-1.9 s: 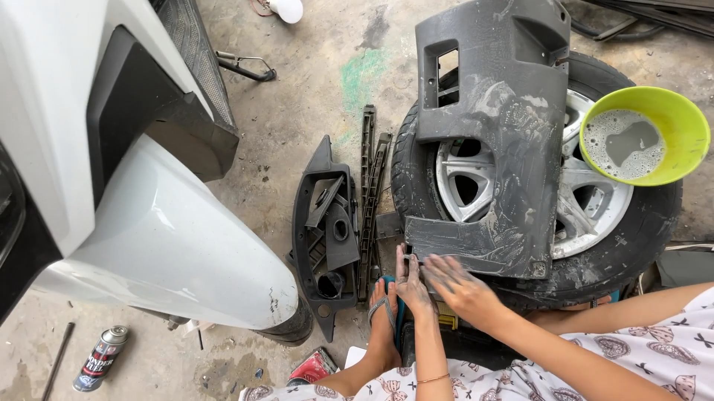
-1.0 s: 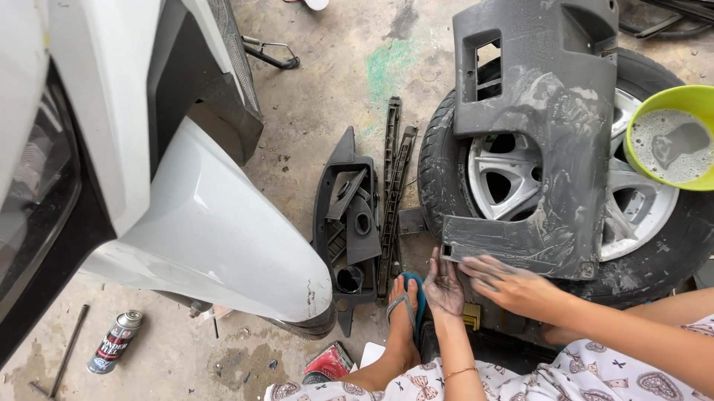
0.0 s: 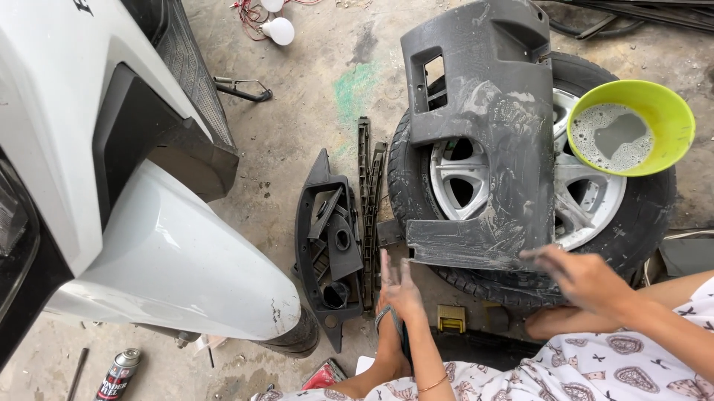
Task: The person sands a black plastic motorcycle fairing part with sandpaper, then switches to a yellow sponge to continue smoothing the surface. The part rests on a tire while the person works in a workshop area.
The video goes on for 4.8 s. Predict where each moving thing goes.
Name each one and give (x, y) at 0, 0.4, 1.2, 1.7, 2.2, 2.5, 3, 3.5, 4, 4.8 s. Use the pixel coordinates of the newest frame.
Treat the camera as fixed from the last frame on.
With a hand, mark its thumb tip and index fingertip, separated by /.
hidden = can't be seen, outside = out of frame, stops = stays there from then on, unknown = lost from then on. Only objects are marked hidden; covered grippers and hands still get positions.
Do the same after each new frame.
small gray sandpaper piece: (538, 258) (569, 218) (424, 228) (409, 223) (409, 234) (406, 218) (417, 218) (411, 241) (412, 237) (413, 245)
left hand: (391, 286)/(396, 278) (535, 275)/(512, 245) (413, 241)/(402, 224) (402, 248)/(413, 249) (406, 248)/(414, 247) (408, 248)/(413, 248) (413, 244)/(393, 220) (412, 247)/(410, 226) (414, 256)/(407, 228) (416, 260)/(408, 233)
right hand: (537, 269)/(525, 260) (566, 217)/(580, 204) (439, 251)/(423, 236) (420, 249)/(403, 238) (416, 248)/(406, 247) (415, 240)/(405, 238) (426, 219)/(427, 209) (440, 228)/(454, 225) stops

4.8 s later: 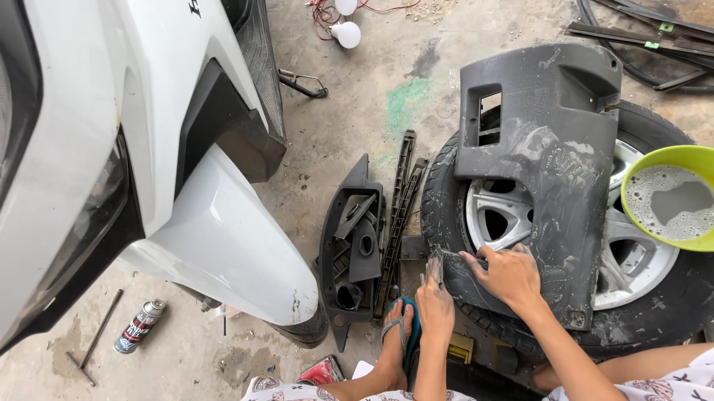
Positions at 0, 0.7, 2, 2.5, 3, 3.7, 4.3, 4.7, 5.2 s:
small gray sandpaper piece: (435, 267) (432, 269) (438, 252) (434, 259) (431, 261) (433, 264) (437, 257) stops
left hand: (435, 283)/(433, 254) (434, 285)/(431, 261) (445, 261)/(443, 261) (438, 270)/(434, 258) (434, 278)/(429, 262) (438, 271)/(437, 265) (444, 269)/(438, 262) (440, 266)/(435, 257) (443, 276)/(436, 260)

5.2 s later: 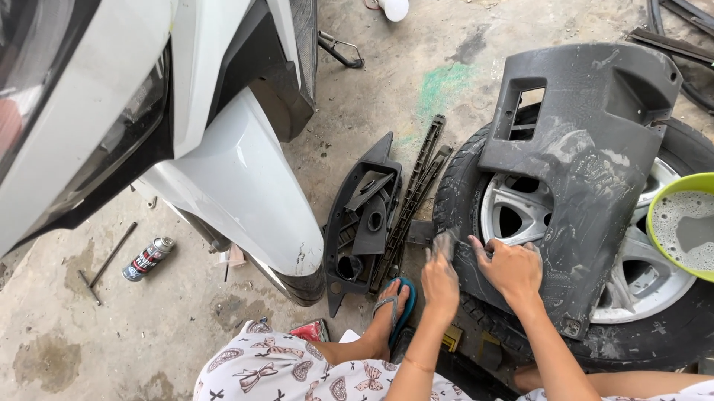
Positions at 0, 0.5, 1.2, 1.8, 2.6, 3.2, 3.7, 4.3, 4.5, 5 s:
dark gray plastic fairing panel: (576, 176) (576, 177) (578, 178) (577, 174) (578, 177) (577, 177) (577, 173) (575, 177) (570, 178) (560, 174)
small gray sandpaper piece: (445, 242) (441, 255) (426, 257) (446, 253) (447, 242) (460, 254) (442, 242) (446, 250) (425, 263) (455, 249)
left hand: (449, 262)/(445, 246) (442, 269)/(440, 250) (431, 269)/(430, 246) (441, 273)/(444, 250) (450, 251)/(452, 244) (457, 273)/(459, 250) (440, 259)/(446, 240) (437, 270)/(446, 249) (424, 269)/(424, 256) (456, 252)/(446, 243)
right hand: (473, 244)/(487, 256) (473, 245)/(493, 253) (474, 243)/(489, 256) (473, 243)/(491, 255) (474, 243)/(488, 256) (475, 243)/(492, 255) (474, 242)/(488, 257) (475, 242)/(489, 257) (470, 232)/(488, 254) (461, 238)/(459, 225)

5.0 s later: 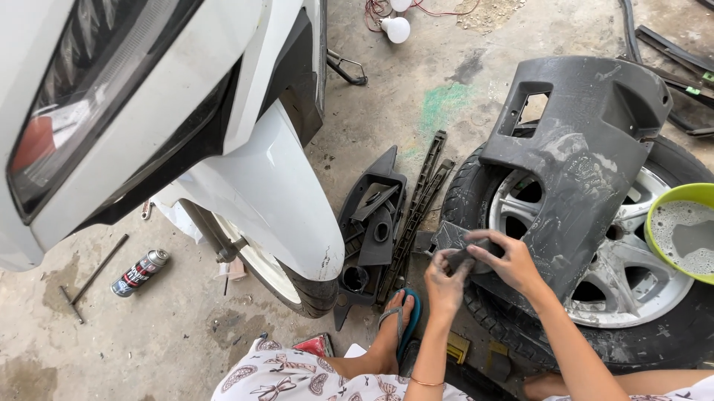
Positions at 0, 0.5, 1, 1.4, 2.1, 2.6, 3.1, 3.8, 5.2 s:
small gray sandpaper piece: (466, 255) (550, 260) (517, 278) (517, 245) hidden hidden (436, 236) (434, 219) (433, 229)
left hand: (467, 259)/(457, 250) (460, 230)/(436, 221) (443, 231)/(435, 221) (475, 241)/(453, 223) (460, 230)/(445, 214) (422, 233)/(433, 241) (427, 244)/(436, 248) stops
right hand: (474, 244)/(469, 232) (560, 264)/(573, 264) (506, 294)/(516, 263) (499, 262)/(507, 234) (516, 273)/(526, 245) (454, 270)/(445, 242) (432, 256)/(426, 237) (424, 231)/(427, 231) (428, 241)/(426, 240)

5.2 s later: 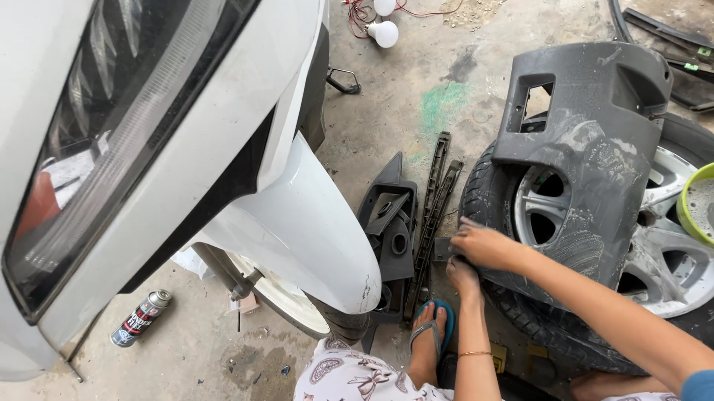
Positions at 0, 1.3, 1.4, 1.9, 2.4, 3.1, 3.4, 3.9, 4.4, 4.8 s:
small gray sandpaper piece: (460, 234) (462, 225) (466, 205) (471, 205) (530, 218) hidden hidden hidden hidden hidden
left hand: (450, 253)/(457, 251) (447, 249)/(455, 247) (447, 250)/(455, 248) (452, 250)/(460, 247) (463, 231)/(463, 226) (519, 231)/(496, 214) (554, 227)/(540, 238) (579, 196)/(547, 196) (574, 194)/(554, 201) (568, 195)/(552, 204)
right hand: (456, 247)/(453, 246) (458, 237)/(456, 235) (461, 232)/(458, 231) (458, 228)/(462, 228) (540, 209)/(533, 213) (578, 234)/(589, 203) (578, 270)/(586, 237) (600, 248)/(620, 224) (606, 227)/(628, 207) (594, 271)/(608, 250)

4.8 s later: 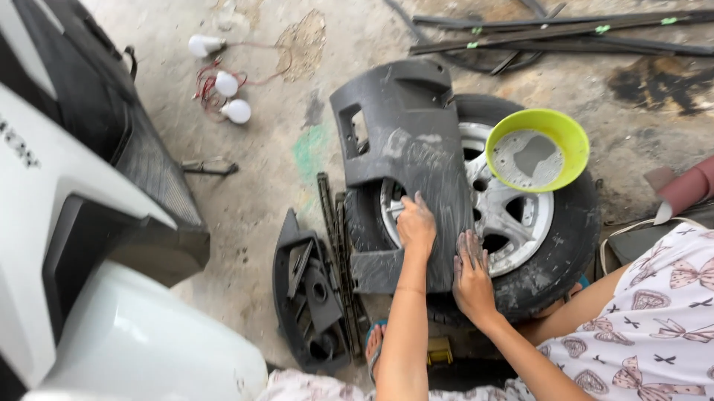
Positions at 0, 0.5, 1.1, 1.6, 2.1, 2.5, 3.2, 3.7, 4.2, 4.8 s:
small gray sandpaper piece: hidden hidden hidden hidden hidden hidden (486, 271) (477, 289) (494, 292) (530, 267)
left hand: (418, 196)/(414, 206) (425, 240)/(407, 233) (428, 217)/(415, 233) (422, 217)/(412, 231) (419, 220)/(415, 234) (418, 219)/(415, 232) (418, 220)/(415, 233) (419, 220)/(417, 234) (440, 237)/(418, 217) (468, 207)/(451, 182)
right hand: (455, 255)/(458, 232) (457, 259)/(462, 235) (468, 260)/(476, 237) (466, 297)/(466, 271) (471, 298)/(470, 274) (484, 290)/(482, 263) (496, 287)/(484, 268) (485, 302)/(468, 282) (489, 288)/(480, 277) (532, 264)/(528, 252)

